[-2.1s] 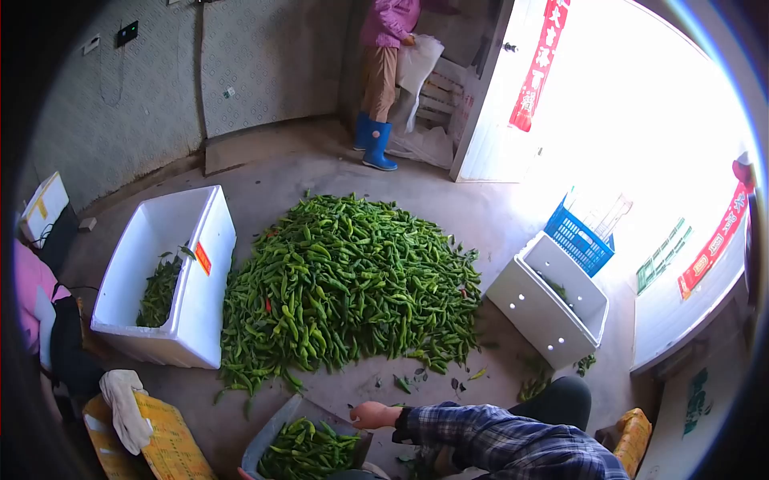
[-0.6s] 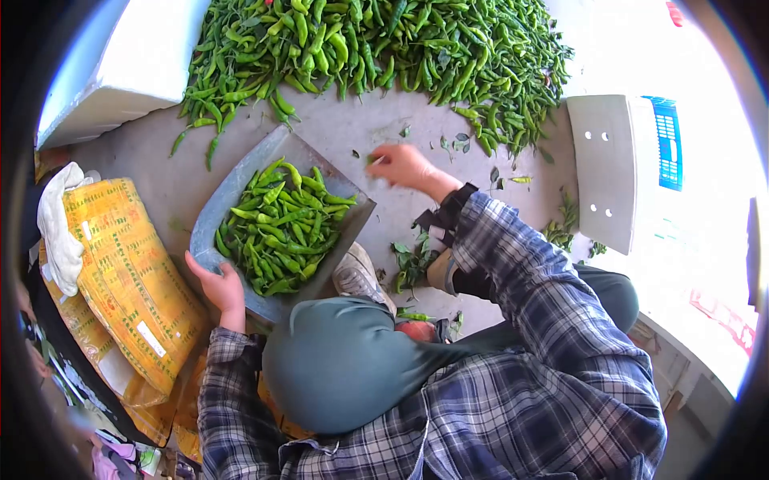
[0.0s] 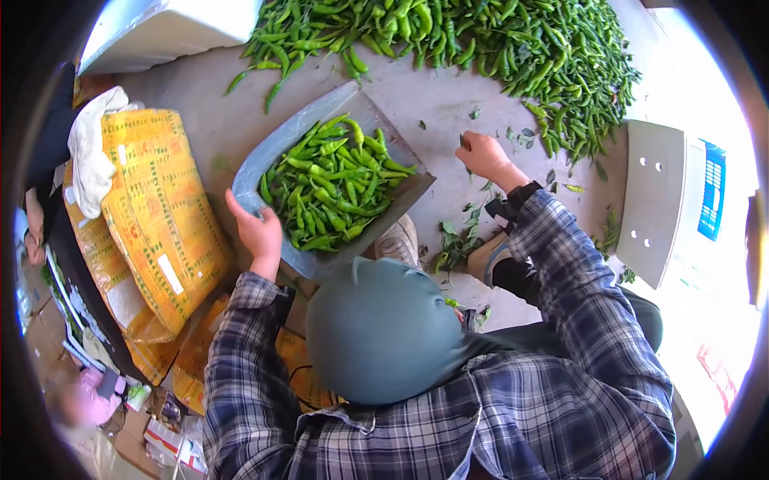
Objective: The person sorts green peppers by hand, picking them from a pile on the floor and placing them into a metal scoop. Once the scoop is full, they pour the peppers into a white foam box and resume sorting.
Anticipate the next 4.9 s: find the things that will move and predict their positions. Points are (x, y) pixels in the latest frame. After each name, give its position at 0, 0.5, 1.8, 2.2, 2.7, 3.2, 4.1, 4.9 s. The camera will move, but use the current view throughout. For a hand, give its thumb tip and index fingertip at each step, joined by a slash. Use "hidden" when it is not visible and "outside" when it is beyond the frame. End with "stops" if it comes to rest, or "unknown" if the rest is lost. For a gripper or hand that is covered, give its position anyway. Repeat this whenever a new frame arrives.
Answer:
right hand: (460, 152)/(464, 151) (341, 192)/(338, 184) (553, 157)/(548, 154) (563, 131)/(574, 127) (552, 87)/(558, 78) (484, 119)/(485, 118) (515, 125)/(515, 116) (499, 104)/(497, 99)

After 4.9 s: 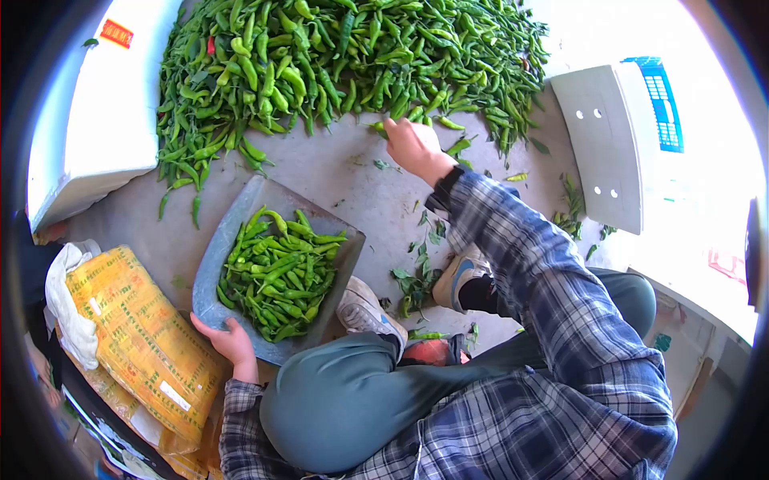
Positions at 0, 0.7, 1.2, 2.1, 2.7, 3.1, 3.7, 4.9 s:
gray metal scoop: (276, 270) (277, 270) (277, 270) (276, 271) (272, 274) (269, 275) stops
handful of green peppers: hidden hidden (456, 148) (369, 178) (391, 180) (315, 220) hidden hidden
right hand: (397, 137)/(394, 132) (431, 152)/(430, 151) (470, 143)/(467, 133) (372, 190)/(372, 179) (390, 181)/(389, 179) (317, 234)/(320, 227) (288, 296)/(290, 292) (304, 247)/(303, 248)

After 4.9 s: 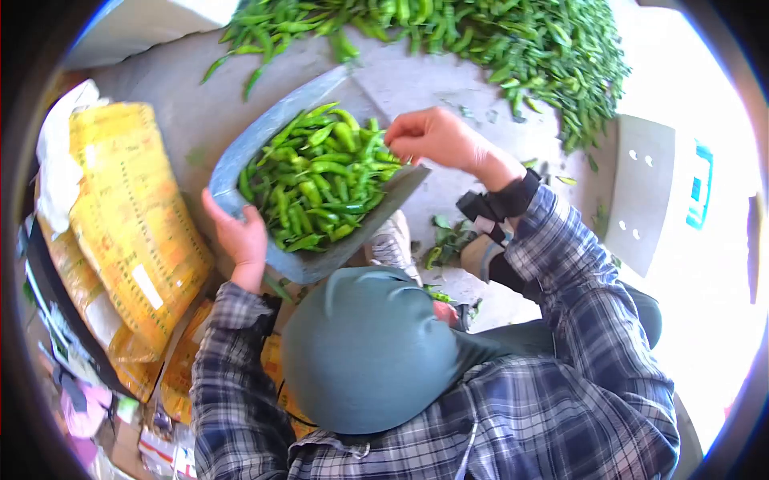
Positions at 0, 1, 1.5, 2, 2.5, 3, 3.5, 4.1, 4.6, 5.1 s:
dark green pepper: hidden hidden hidden (432, 116) (432, 116) (412, 121) hidden hidden hidden hidden
right hand: (396, 146)/(390, 148) (451, 111)/(455, 100) (521, 68)/(531, 66) (471, 111)/(462, 92) (460, 118)/(464, 109) (422, 133)/(426, 123) (449, 83)/(467, 79) (465, 101)/(465, 85) (420, 96)/(428, 86) (474, 87)/(477, 85)

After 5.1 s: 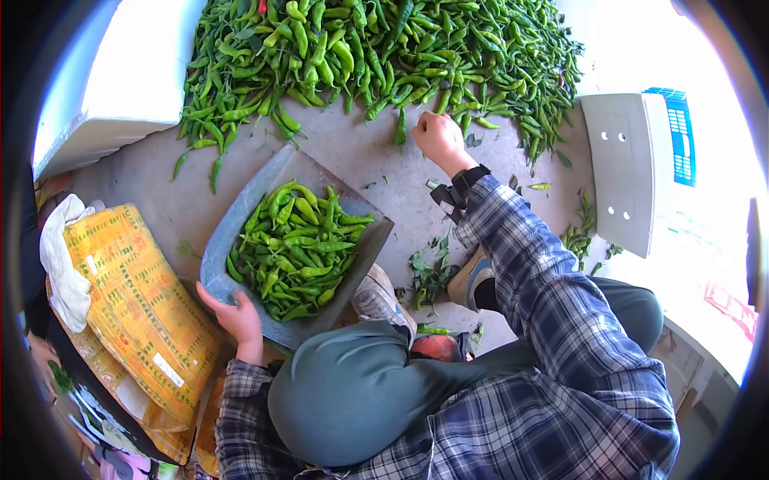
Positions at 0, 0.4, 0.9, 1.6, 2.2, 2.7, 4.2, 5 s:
tapered green pepper: (400, 130) (383, 133) (390, 167) hidden hidden hidden hidden hidden
right hand: (415, 129)/(419, 125) (377, 147)/(390, 144) (381, 183)/(377, 172) (639, 117)/(643, 110) (397, 99)/(406, 70) (448, 169)/(440, 142) (380, 166)/(384, 154) (383, 190)/(392, 184)

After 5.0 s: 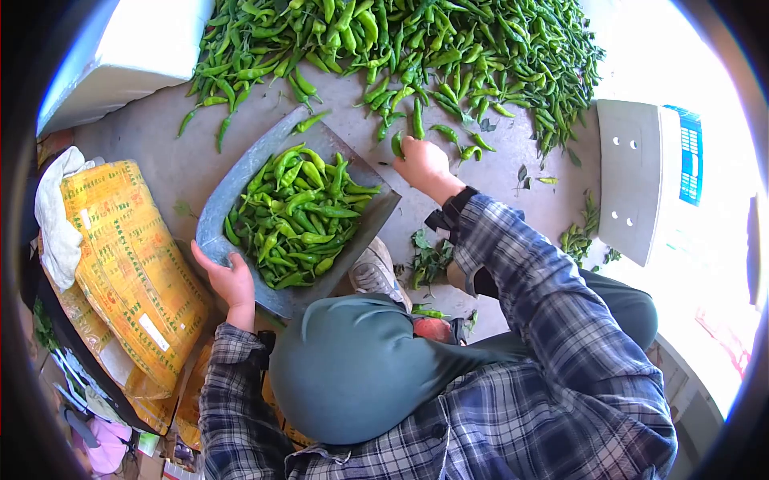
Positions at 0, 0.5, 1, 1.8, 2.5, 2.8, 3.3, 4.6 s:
right hand: (394, 162)/(403, 157) (386, 122)/(364, 102) (375, 128)/(367, 117) (431, 106)/(437, 100) (430, 179)/(427, 171) (446, 138)/(450, 129) (436, 152)/(435, 147) (470, 156)/(474, 160)

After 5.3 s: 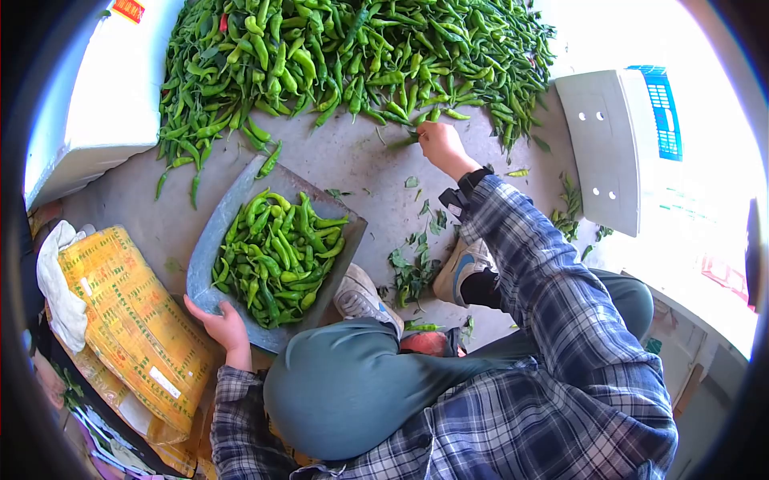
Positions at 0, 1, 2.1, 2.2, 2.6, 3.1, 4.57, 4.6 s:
plump green pepper: (402, 143) (406, 152) (391, 128) (388, 134) hidden hidden hidden hidden
right hand: (420, 136)/(422, 131) (424, 152)/(421, 145) (391, 139)/(397, 131) (385, 147)/(388, 139) (347, 113)/(342, 88) (396, 133)/(392, 130) (353, 168)/(362, 148) (353, 168)/(362, 147)

